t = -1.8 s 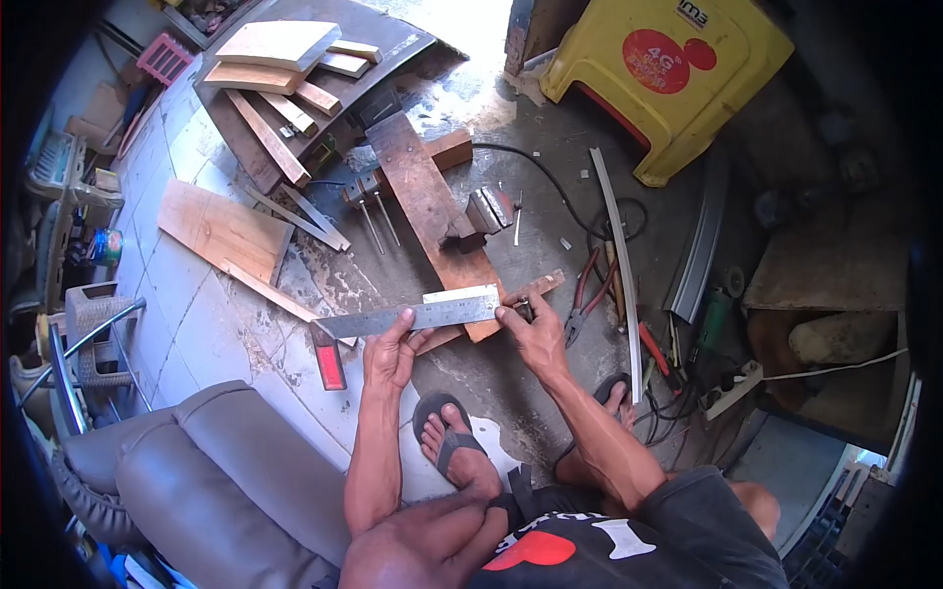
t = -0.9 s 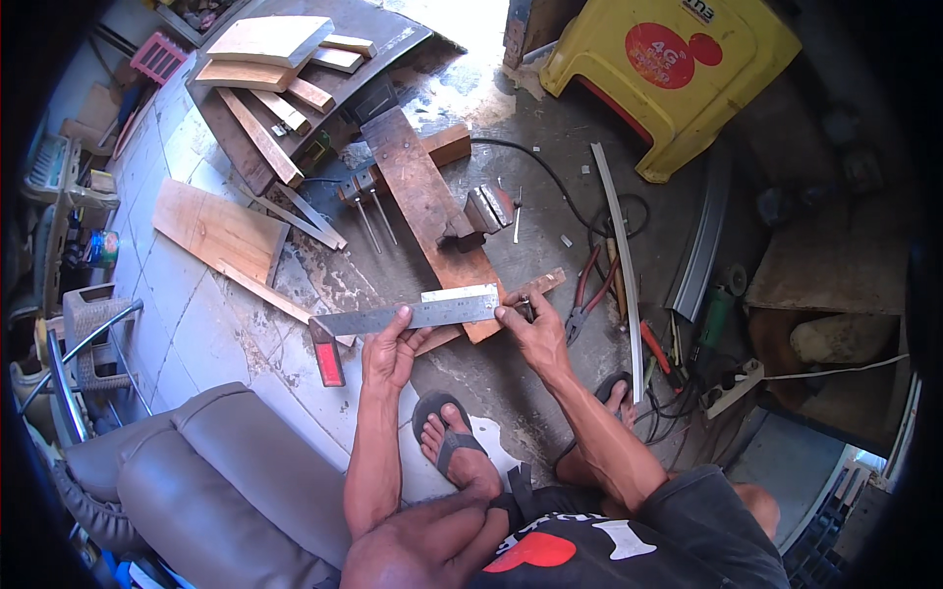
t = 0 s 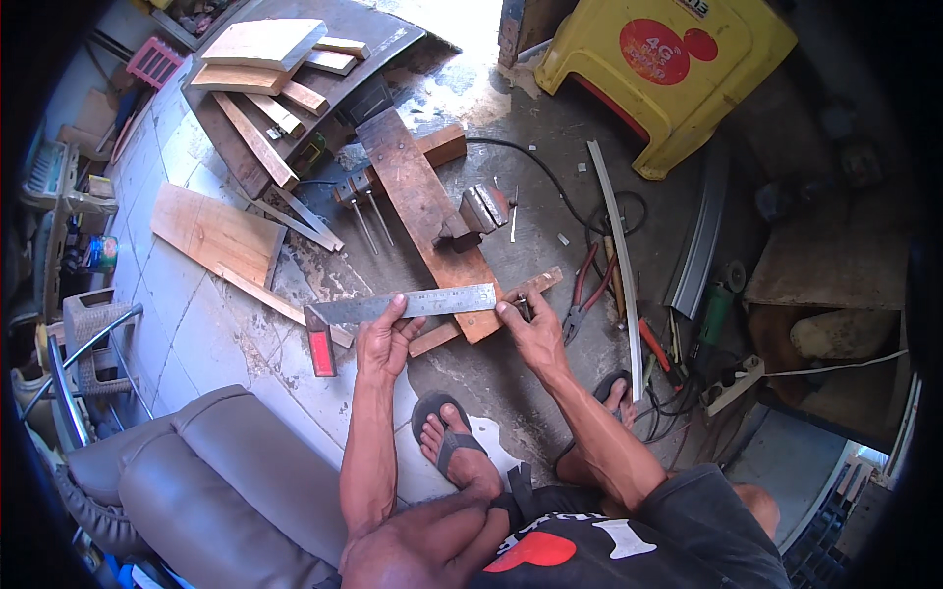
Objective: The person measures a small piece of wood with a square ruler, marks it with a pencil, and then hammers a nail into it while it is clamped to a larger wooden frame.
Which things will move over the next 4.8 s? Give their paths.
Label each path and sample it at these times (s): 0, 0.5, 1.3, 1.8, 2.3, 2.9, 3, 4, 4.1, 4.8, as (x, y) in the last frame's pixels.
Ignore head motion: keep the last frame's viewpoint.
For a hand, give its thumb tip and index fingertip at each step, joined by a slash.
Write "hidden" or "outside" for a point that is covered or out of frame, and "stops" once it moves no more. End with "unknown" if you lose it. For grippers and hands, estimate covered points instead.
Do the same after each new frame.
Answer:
right hand: (503, 306)/(508, 304) (501, 305)/(509, 303) (505, 300)/(513, 299) (516, 294)/(514, 298) (519, 293)/(518, 295) (517, 286)/(512, 289) (515, 288)/(512, 290) stops

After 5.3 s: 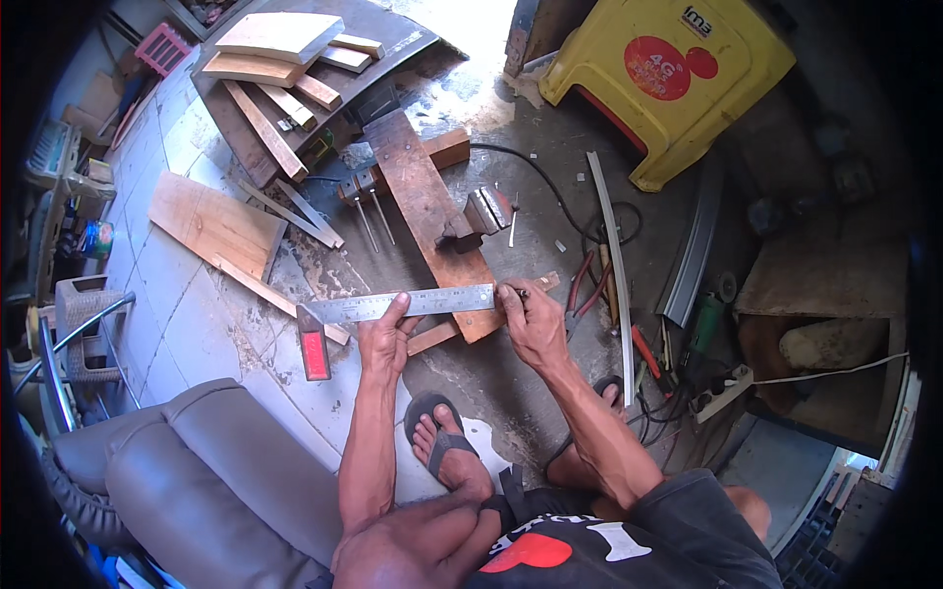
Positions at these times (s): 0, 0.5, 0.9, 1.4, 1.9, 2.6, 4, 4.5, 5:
steel try square with red handle: (370, 308) (370, 309) (358, 318) (357, 321) (348, 333) (343, 336) (368, 316) stops
black and yellow marking pen: (517, 294) (527, 305) (535, 303) (533, 307) (543, 310) stops
left hand: (402, 297)/(397, 293) (399, 298)/(400, 294) (378, 304)/(383, 298) (371, 308)/(378, 301) (337, 326)/(340, 322) (342, 323)/(349, 320) (397, 305)/(402, 302) stops
right hand: (507, 289)/(504, 288) (513, 297)/(511, 294) (525, 294)/(520, 287) (526, 299)/(528, 281) (542, 315)/(546, 282) (549, 304)/(554, 280) (537, 306)/(544, 280) stops

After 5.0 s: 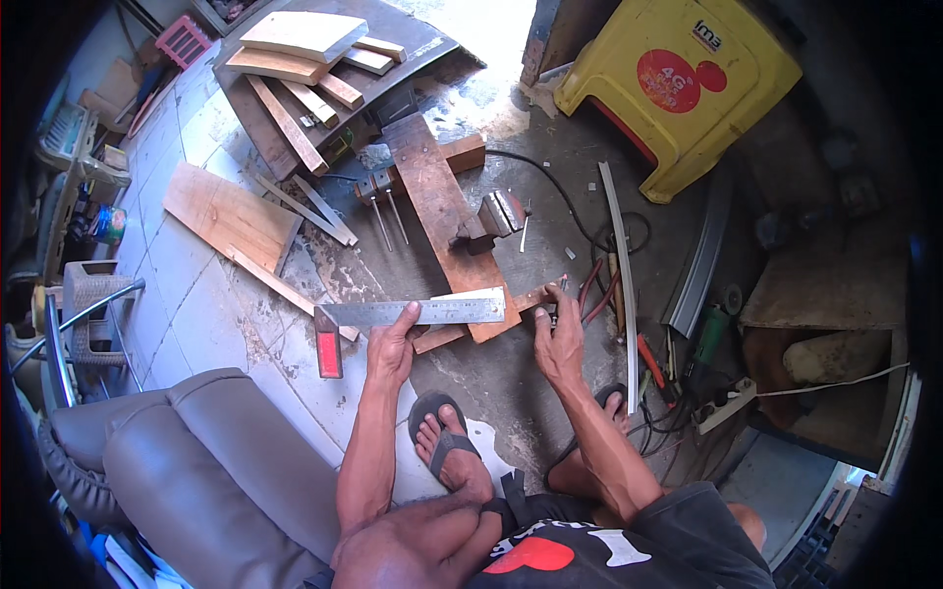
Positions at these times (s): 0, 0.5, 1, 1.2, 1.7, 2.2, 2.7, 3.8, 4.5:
steel try square with red handle: (382, 314) (381, 314) (382, 308) (376, 312) (361, 323) (346, 326) stops
small rectangular metal plate: (469, 294) (469, 294) (469, 294) (469, 294) (469, 294) (469, 294) (468, 308) (439, 283) (440, 294)
left hand: (413, 305)/(418, 304) (411, 303)/(418, 302) (411, 297)/(424, 295) (402, 301)/(413, 297) (375, 306)/(384, 303) (337, 312)/(363, 311) (431, 293)/(427, 286) (454, 302)/(448, 291) (452, 311)/(444, 298)

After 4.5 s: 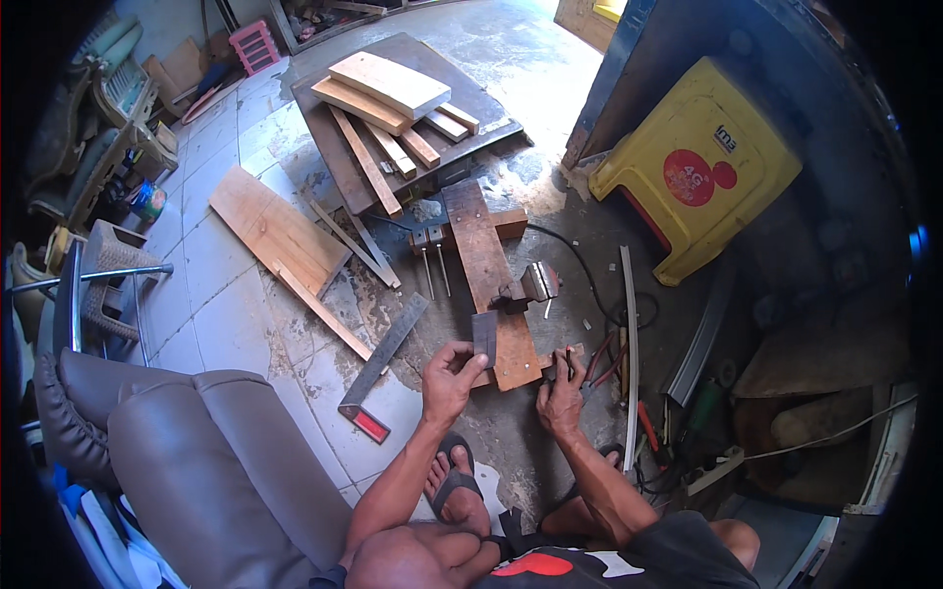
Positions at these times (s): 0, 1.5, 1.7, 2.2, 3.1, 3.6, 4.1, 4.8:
small rectangular metal plate: (485, 340) (489, 346) (490, 348) (492, 348) (490, 349) (495, 359) (468, 333) (493, 212)
black and yellow marking pen: (566, 365) (567, 367) (567, 366) (568, 366) (570, 355) (551, 350) (564, 354) hidden
left hand: (484, 360)/(477, 347) (483, 361)/(480, 354) (481, 362)/(480, 355) (481, 360)/(482, 354) (479, 361)/(479, 355) (481, 375)/(484, 360) (460, 348)/(457, 339) (482, 224)/(478, 206)
right hand: (552, 386)/(559, 351) (552, 386)/(560, 349) (553, 386)/(559, 349) (553, 387)/(559, 349) (556, 381)/(563, 345) (550, 359)/(549, 340) (573, 381)/(553, 359) (636, 418)/(638, 416)

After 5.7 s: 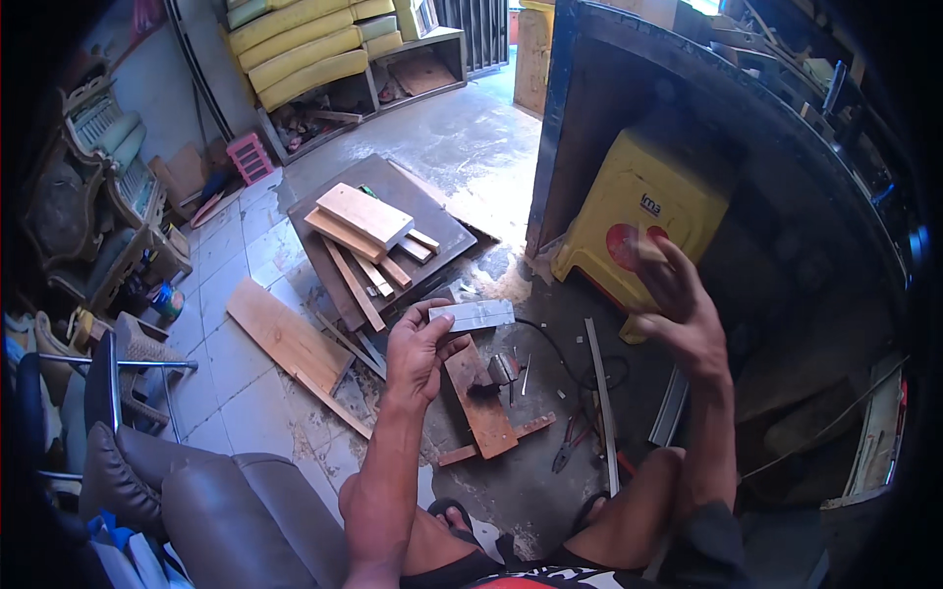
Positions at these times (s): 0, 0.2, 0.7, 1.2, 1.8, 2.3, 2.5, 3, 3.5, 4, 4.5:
small rectangular metal plate: (471, 317) (485, 309) (449, 304) (502, 339) stops
black and yellow marking pen: hidden (603, 293) (593, 335) (572, 334) (568, 341) (566, 341) (563, 339) (575, 328) stops
left hand: (447, 316)/(444, 305) (458, 309)/(455, 296) (420, 303)/(417, 293) (487, 324)/(481, 308) (486, 319)/(485, 317) (488, 320)/(486, 319) (487, 322)/(482, 319) (491, 331)/(484, 321) stops
right hand: (653, 310)/(660, 277) (588, 291)/(592, 284) (581, 340)/(591, 344) (542, 338)/(535, 353) (532, 350)/(531, 362) (534, 351)/(529, 363) (532, 350)/(528, 362) (541, 334)/(538, 348) stops

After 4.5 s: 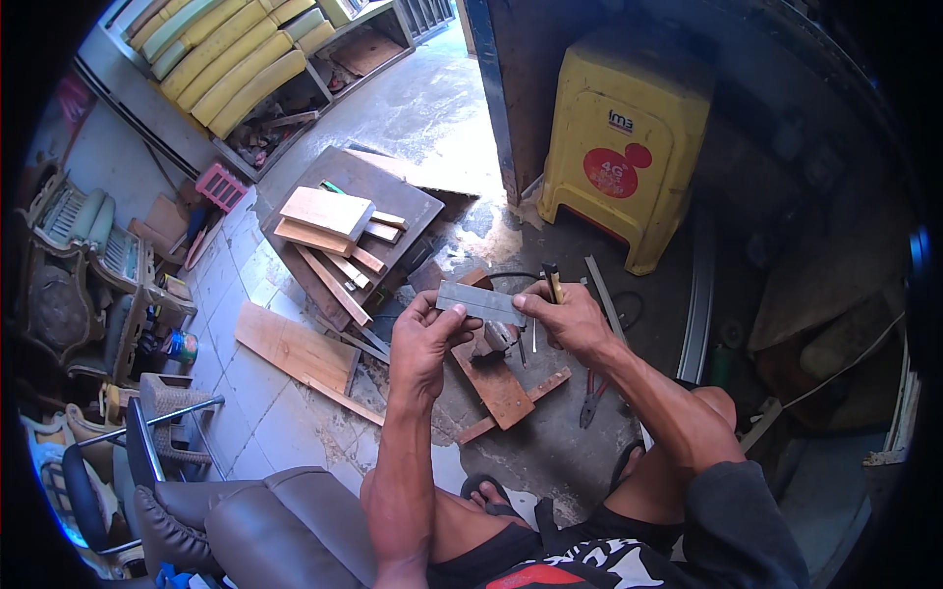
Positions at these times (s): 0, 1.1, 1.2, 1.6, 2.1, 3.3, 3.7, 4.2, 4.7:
small rectangular metal plate: (482, 303) (479, 302) (481, 304) (480, 303) (478, 306) (480, 315) (487, 309) (504, 318) (499, 320)
black and yellow marking pen: (553, 284) (550, 285) (551, 286) (552, 285) (547, 294) (538, 314) (543, 300) (527, 315) (522, 323)
left hand: (461, 305)/(454, 295) (459, 304)/(454, 295) (459, 304)/(454, 295) (460, 304)/(455, 295) (460, 302)/(455, 294) (469, 302)/(464, 294) (466, 297)/(461, 284) (441, 295)/(442, 286) (440, 292)/(446, 286)
right hand: (519, 298)/(519, 315) (517, 301)/(517, 318) (517, 301)/(518, 319) (518, 302)/(519, 320) (511, 310)/(517, 323) (506, 333)/(519, 344) (512, 324)/(516, 328) (520, 330)/(530, 325) (519, 335)/(527, 329)

